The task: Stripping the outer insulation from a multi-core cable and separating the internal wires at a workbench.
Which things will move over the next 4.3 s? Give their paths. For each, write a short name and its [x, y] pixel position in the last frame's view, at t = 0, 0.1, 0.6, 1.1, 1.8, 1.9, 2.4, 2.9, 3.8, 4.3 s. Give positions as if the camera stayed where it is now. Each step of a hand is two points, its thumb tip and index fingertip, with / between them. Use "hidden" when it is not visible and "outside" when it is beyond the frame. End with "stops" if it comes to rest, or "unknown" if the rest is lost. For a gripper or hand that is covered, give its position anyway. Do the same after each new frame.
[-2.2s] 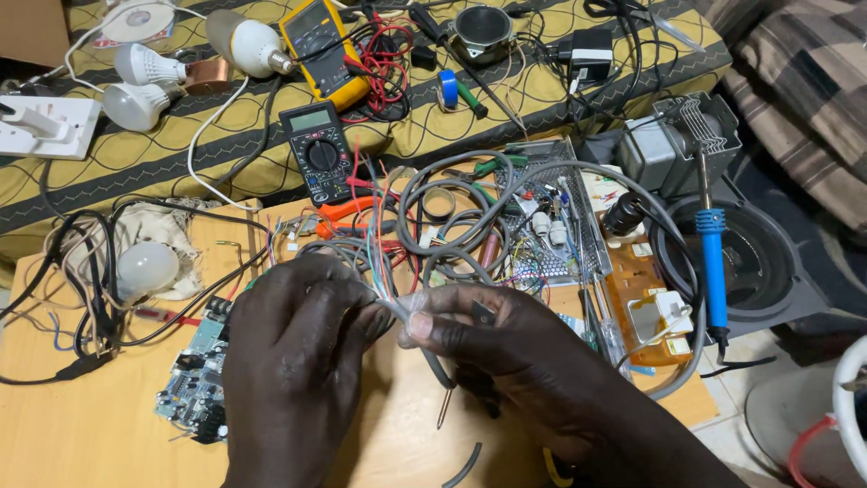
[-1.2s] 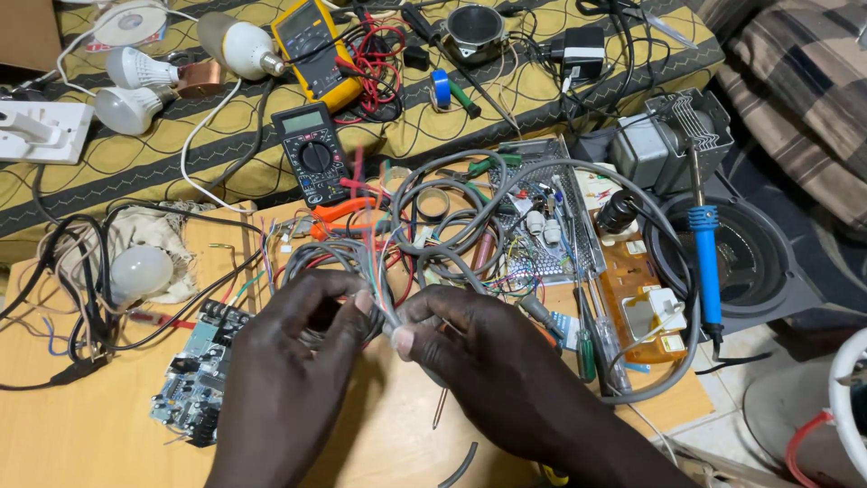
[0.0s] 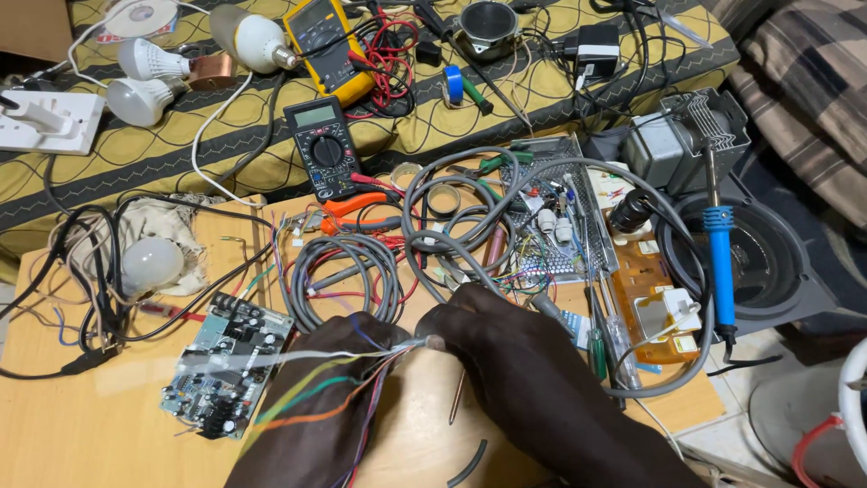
grey multi-core cable with coloured wires: [417, 343] [413, 340] [421, 306] [409, 294] [426, 309] [417, 301] [405, 291] [413, 293] [401, 315] [390, 316]
left hand: [381, 354]/[400, 348] [384, 355]/[406, 351] [403, 337]/[420, 319] [417, 311]/[432, 303] [424, 327]/[437, 314] [413, 316]/[422, 304] [386, 310]/[405, 303] [374, 299]/[378, 287] [380, 307]/[382, 295] [380, 309]/[383, 297]
right hand: [467, 358]/[412, 348] [445, 336]/[416, 342] [439, 298]/[430, 312] [434, 308]/[407, 296] [468, 284]/[458, 301] [462, 273]/[455, 304] [441, 295]/[419, 311] [438, 307]/[429, 346] [403, 343]/[419, 363] [415, 312]/[409, 301]

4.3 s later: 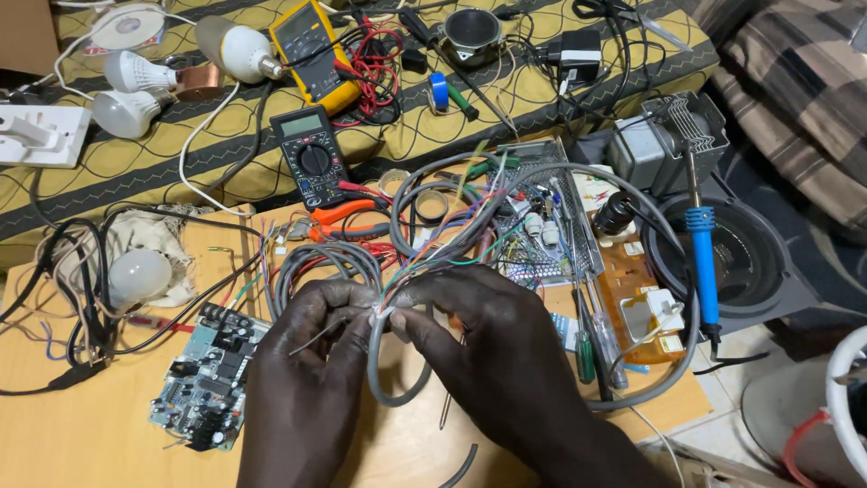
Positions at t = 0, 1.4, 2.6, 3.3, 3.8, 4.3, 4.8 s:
grey multi-core cable with coloured wires: [378, 323] [369, 319] [405, 316] [399, 309] [379, 309] [371, 309] [404, 309]
left hand: [368, 316]/[372, 304] [379, 328]/[396, 308] [383, 324]/[397, 338] [392, 324]/[399, 318] [368, 320]/[375, 311] [366, 320]/[340, 285] [398, 334]/[389, 305]
right hand: [402, 318]/[396, 308] [382, 337]/[390, 321] [422, 327]/[428, 319] [413, 306]/[418, 303] [388, 322]/[399, 334] [383, 327]/[416, 361] [419, 319]/[413, 316]

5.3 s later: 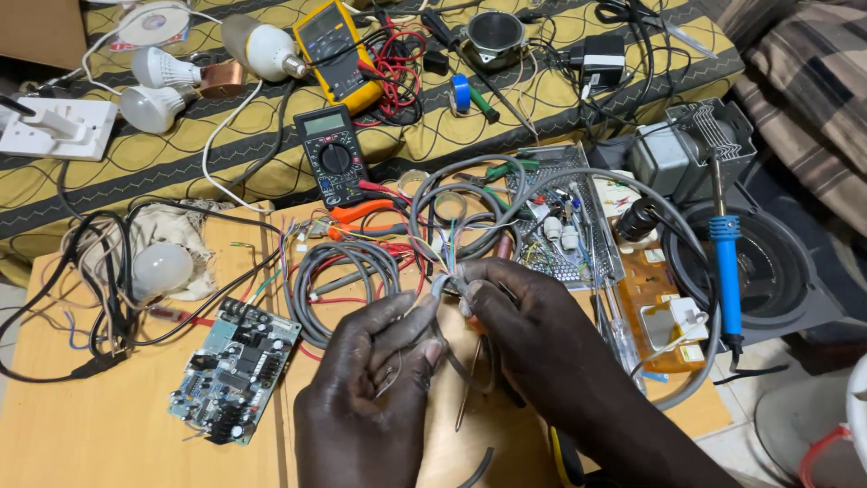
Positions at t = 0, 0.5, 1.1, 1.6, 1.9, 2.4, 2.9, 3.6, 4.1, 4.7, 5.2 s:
grey multi-core cable with coloured wires: [442, 285] [456, 283] [433, 315] [437, 317] [424, 336] [429, 325] [391, 310] [396, 301] [457, 264] [508, 300] [510, 305]
left hand: [434, 347]/[408, 300] [442, 352]/[448, 300] [347, 286]/[353, 278] [396, 324]/[393, 300] [370, 295]/[363, 249] [398, 333]/[405, 331] [356, 323]/[378, 351] [386, 284]/[432, 271] [452, 268]/[476, 289] [506, 306]/[517, 318] [502, 317]/[510, 337]
right hand: [472, 291]/[446, 304] [452, 287]/[449, 313] [433, 314]/[456, 349] [439, 329]/[433, 313] [417, 345]/[434, 364] [415, 326]/[449, 361] [424, 315]/[424, 315] [421, 314]/[394, 311] [460, 321]/[479, 320] [520, 271]/[501, 279] [528, 267]/[509, 277]

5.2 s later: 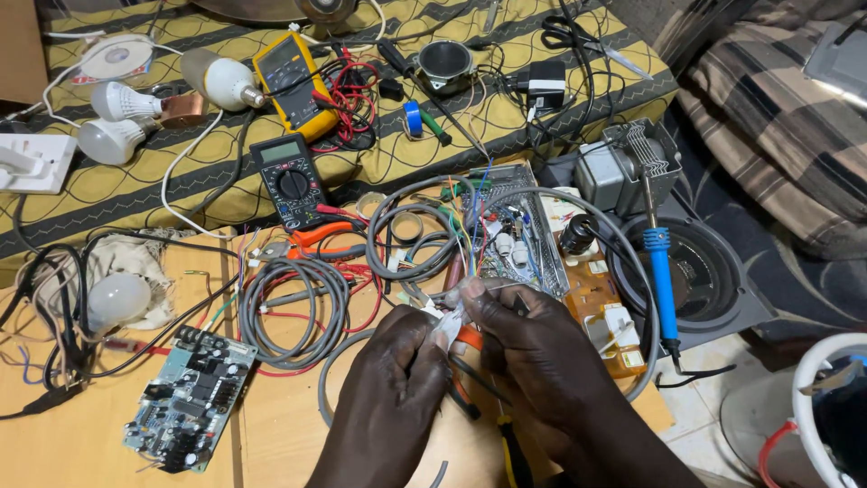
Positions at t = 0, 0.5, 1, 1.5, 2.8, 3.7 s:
grey multi-core cable with coloured wires: [450, 323] [424, 317] [418, 315] [420, 323] [429, 330] [431, 324]
left hand: [440, 335]/[450, 354] [411, 342]/[416, 357] [404, 337]/[393, 364] [420, 329]/[414, 363] [434, 348]/[428, 360] [427, 327]/[459, 336]
right hand: [466, 286]/[452, 295] [451, 288]/[474, 330] [462, 319]/[441, 299] [448, 323]/[447, 302] [452, 341]/[443, 308] [452, 309]/[449, 304]

